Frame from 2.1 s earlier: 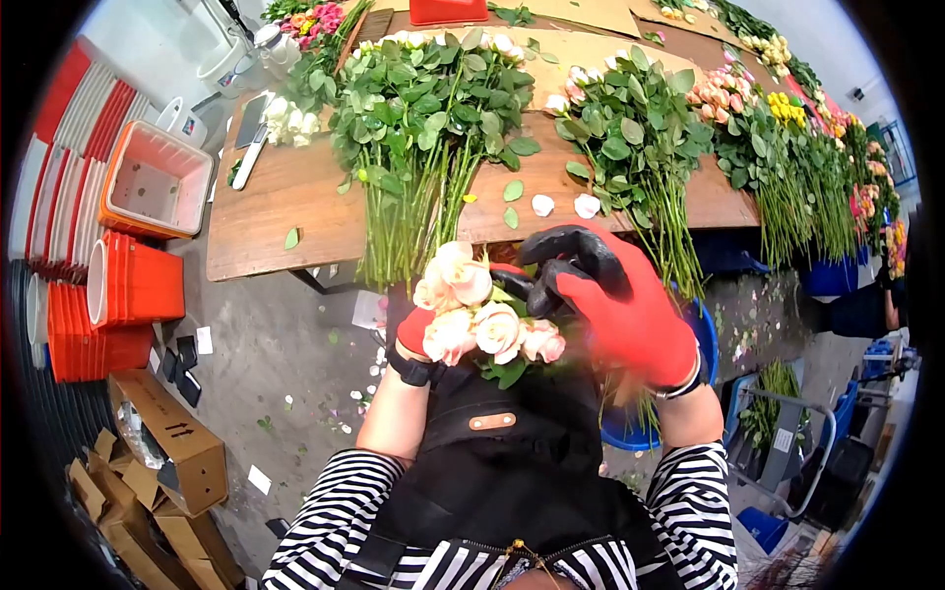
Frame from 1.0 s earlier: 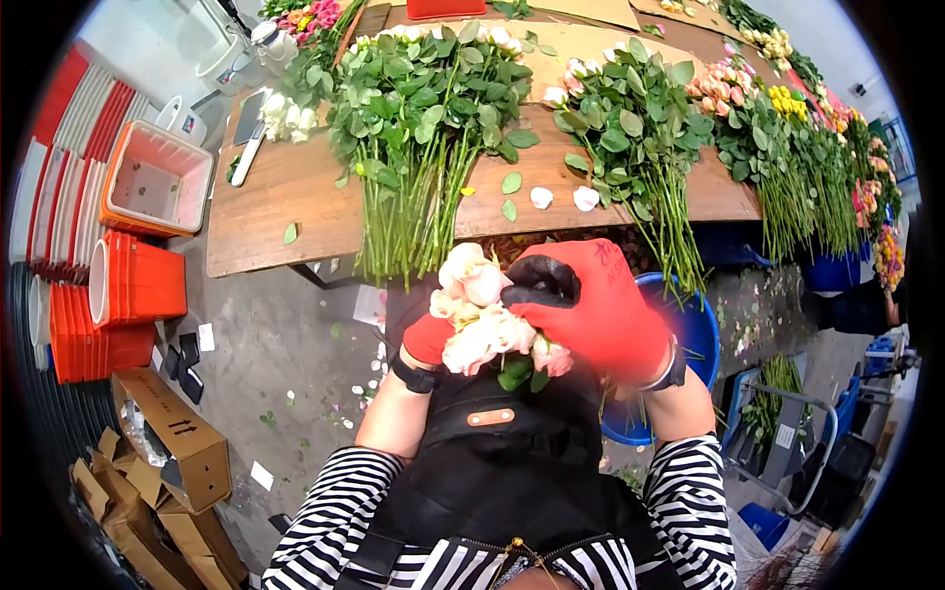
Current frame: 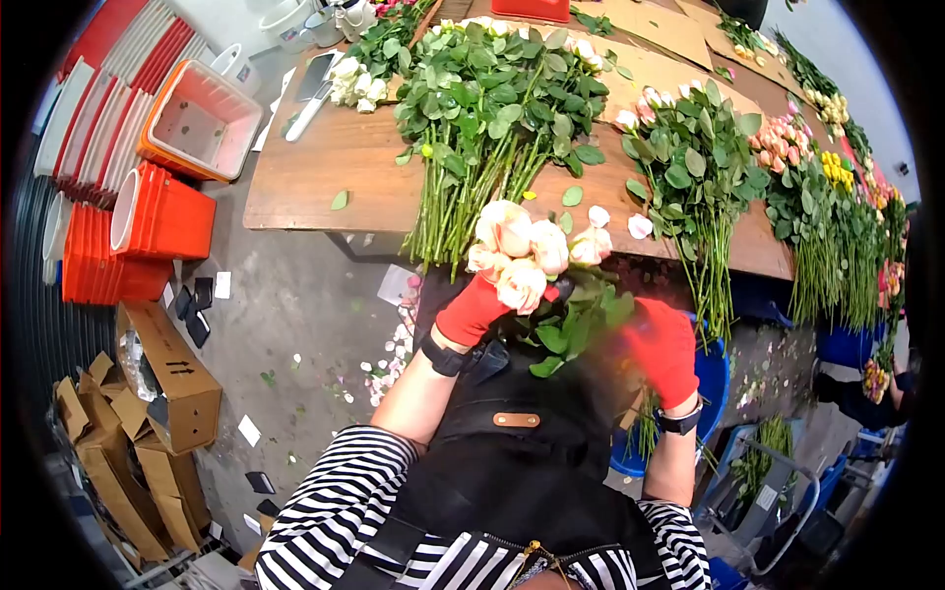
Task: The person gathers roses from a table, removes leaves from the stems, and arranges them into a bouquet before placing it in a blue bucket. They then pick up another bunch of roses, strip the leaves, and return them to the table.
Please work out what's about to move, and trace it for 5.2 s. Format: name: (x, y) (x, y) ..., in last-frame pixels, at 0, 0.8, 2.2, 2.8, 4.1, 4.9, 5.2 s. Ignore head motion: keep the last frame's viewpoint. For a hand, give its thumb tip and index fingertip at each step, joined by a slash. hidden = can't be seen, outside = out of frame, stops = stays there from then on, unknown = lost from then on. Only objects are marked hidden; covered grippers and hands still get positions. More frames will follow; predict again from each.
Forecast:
bunch of peach roses: (549, 288) (549, 267) (553, 255) (571, 260) (584, 275) (612, 305) (603, 303)
left hand: (524, 286)/(528, 286) (548, 271)/(545, 267) (562, 286)/(541, 230) (566, 271)/(548, 240) (588, 277)/(576, 244) (608, 311)/(605, 274) (577, 283)/(592, 259)
right hand: (625, 333)/(639, 305) (611, 326)/(622, 300) (565, 288)/(600, 233) (604, 273)/(624, 220) (643, 323)/(653, 276) (662, 300)/(660, 285) (665, 288)/(659, 279)

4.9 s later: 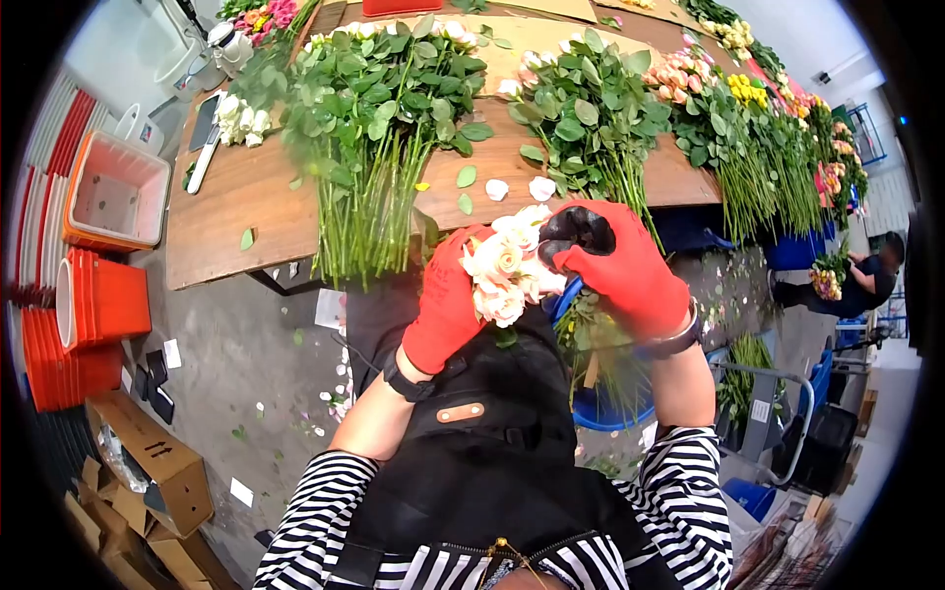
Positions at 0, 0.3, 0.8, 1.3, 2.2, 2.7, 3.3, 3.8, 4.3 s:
bunch of peach roses: (512, 273) (505, 273) (407, 247) (415, 237) (599, 130) (601, 118) (592, 119) hidden hidden
left hand: (511, 279)/(498, 243) (470, 260)/(483, 232) (383, 261)/(379, 230) (305, 192)/(320, 169) (355, 217)/(380, 197) (347, 238)/(327, 211) (367, 243)/(336, 224) (355, 240)/(335, 220) (397, 245)/(355, 212)
right hand: (555, 254)/(551, 240) (561, 241)/(554, 233) (542, 290)/(559, 205) (523, 313)/(526, 245) (649, 187)/(661, 188) (638, 178)/(671, 158) (396, 175)/(409, 177) (457, 186)/(454, 162) (471, 209)/(492, 175)

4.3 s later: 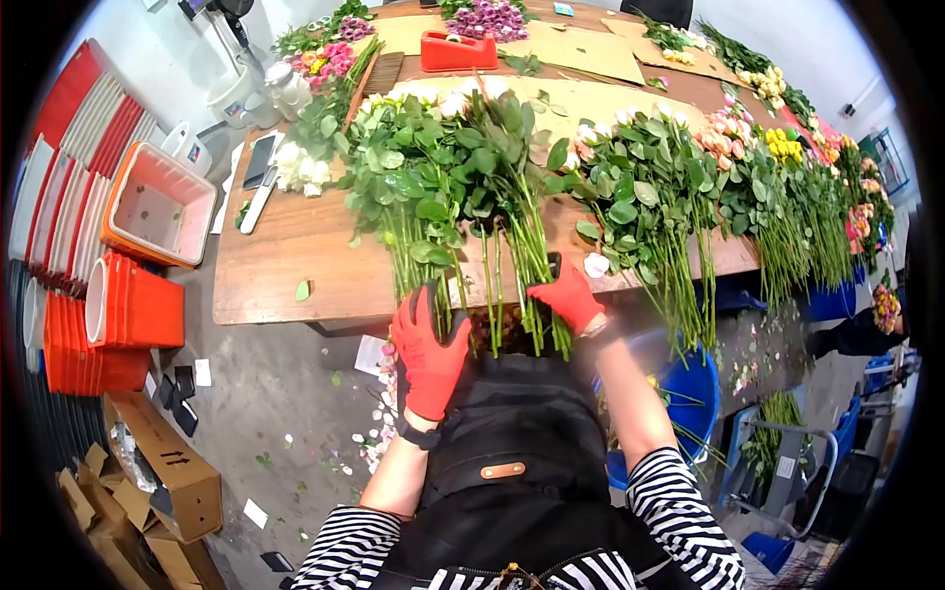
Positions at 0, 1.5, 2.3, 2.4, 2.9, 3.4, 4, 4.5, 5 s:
small bunch of peach roses: (509, 184) (554, 208) (506, 269) (503, 272) (544, 339) (600, 420) (584, 406) (584, 394) (583, 391)
left hand: (462, 323)/(423, 289) (525, 352)/(514, 318) (485, 314)/(484, 292) (485, 315)/(489, 295) (542, 372)/(553, 351) (592, 445)/(615, 383) (591, 432)/(609, 383) (593, 421)/(607, 376) (583, 432)/(602, 372)
right hand: (531, 288)/(551, 254) (580, 319)/(587, 302) (592, 375)/(601, 353) (593, 377)/(602, 355) (592, 415)/(617, 364) (633, 440)/(662, 390) (610, 435)/(642, 388) (622, 415)/(651, 371) (619, 393)/(650, 352)

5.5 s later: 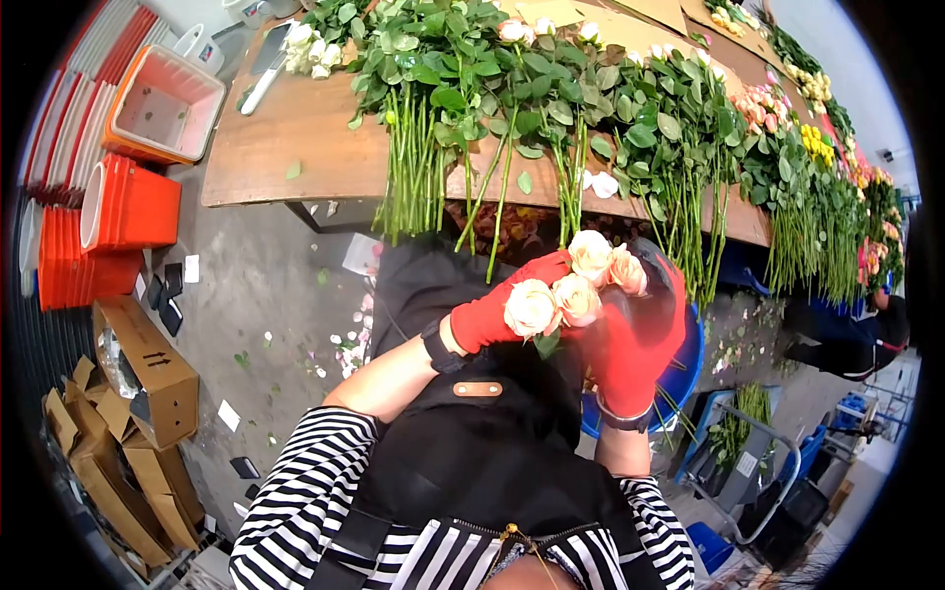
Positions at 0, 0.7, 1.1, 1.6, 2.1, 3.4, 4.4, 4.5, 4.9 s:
small bunch of peach roses: (576, 295) (571, 300) (570, 301) (570, 275) (564, 279) (559, 262) (573, 262) (571, 260) (569, 255)
left hand: (572, 311)/(598, 275) (575, 332)/(602, 286) (564, 327)/(581, 287) (552, 321)/(562, 267) (549, 319)/(558, 280) (542, 296)/(554, 279) (541, 300)/(555, 287) (537, 300)/(549, 288) (552, 297)/(568, 284)
right hand: (606, 304)/(646, 259) (613, 304)/(650, 258) (614, 307)/(648, 257) (623, 291)/(665, 244) (627, 274)/(661, 243) (645, 287)/(666, 243) (666, 258)/(658, 244) (678, 259)/(668, 248) (640, 297)/(684, 238)

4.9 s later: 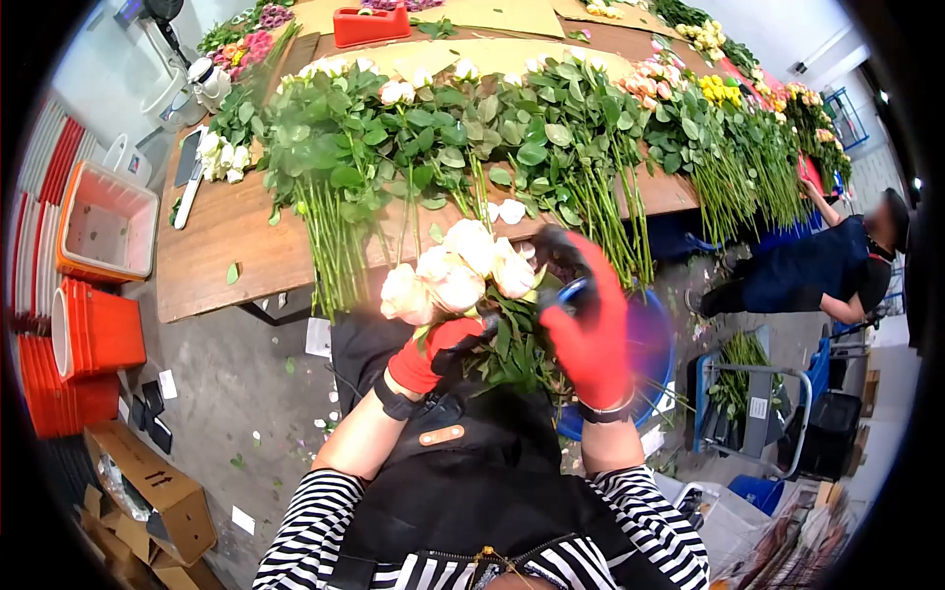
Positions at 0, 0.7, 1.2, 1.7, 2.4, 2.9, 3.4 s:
small bunch of peach roses: (475, 292) (505, 273) (496, 275) (513, 257) (555, 262) (555, 255) (545, 262)
left hand: (473, 333)/(481, 318) (509, 307)/(529, 292) (502, 307)/(499, 274) (537, 314)/(539, 295) (573, 313)/(572, 300) (575, 307)/(575, 292) (549, 314)/(549, 296)
right hand: (537, 312)/(562, 244) (554, 285)/(536, 228) (548, 289)/(585, 258) (567, 294)/(605, 274) (605, 286)/(641, 259) (617, 271)/(621, 251) (615, 278)/(605, 264)

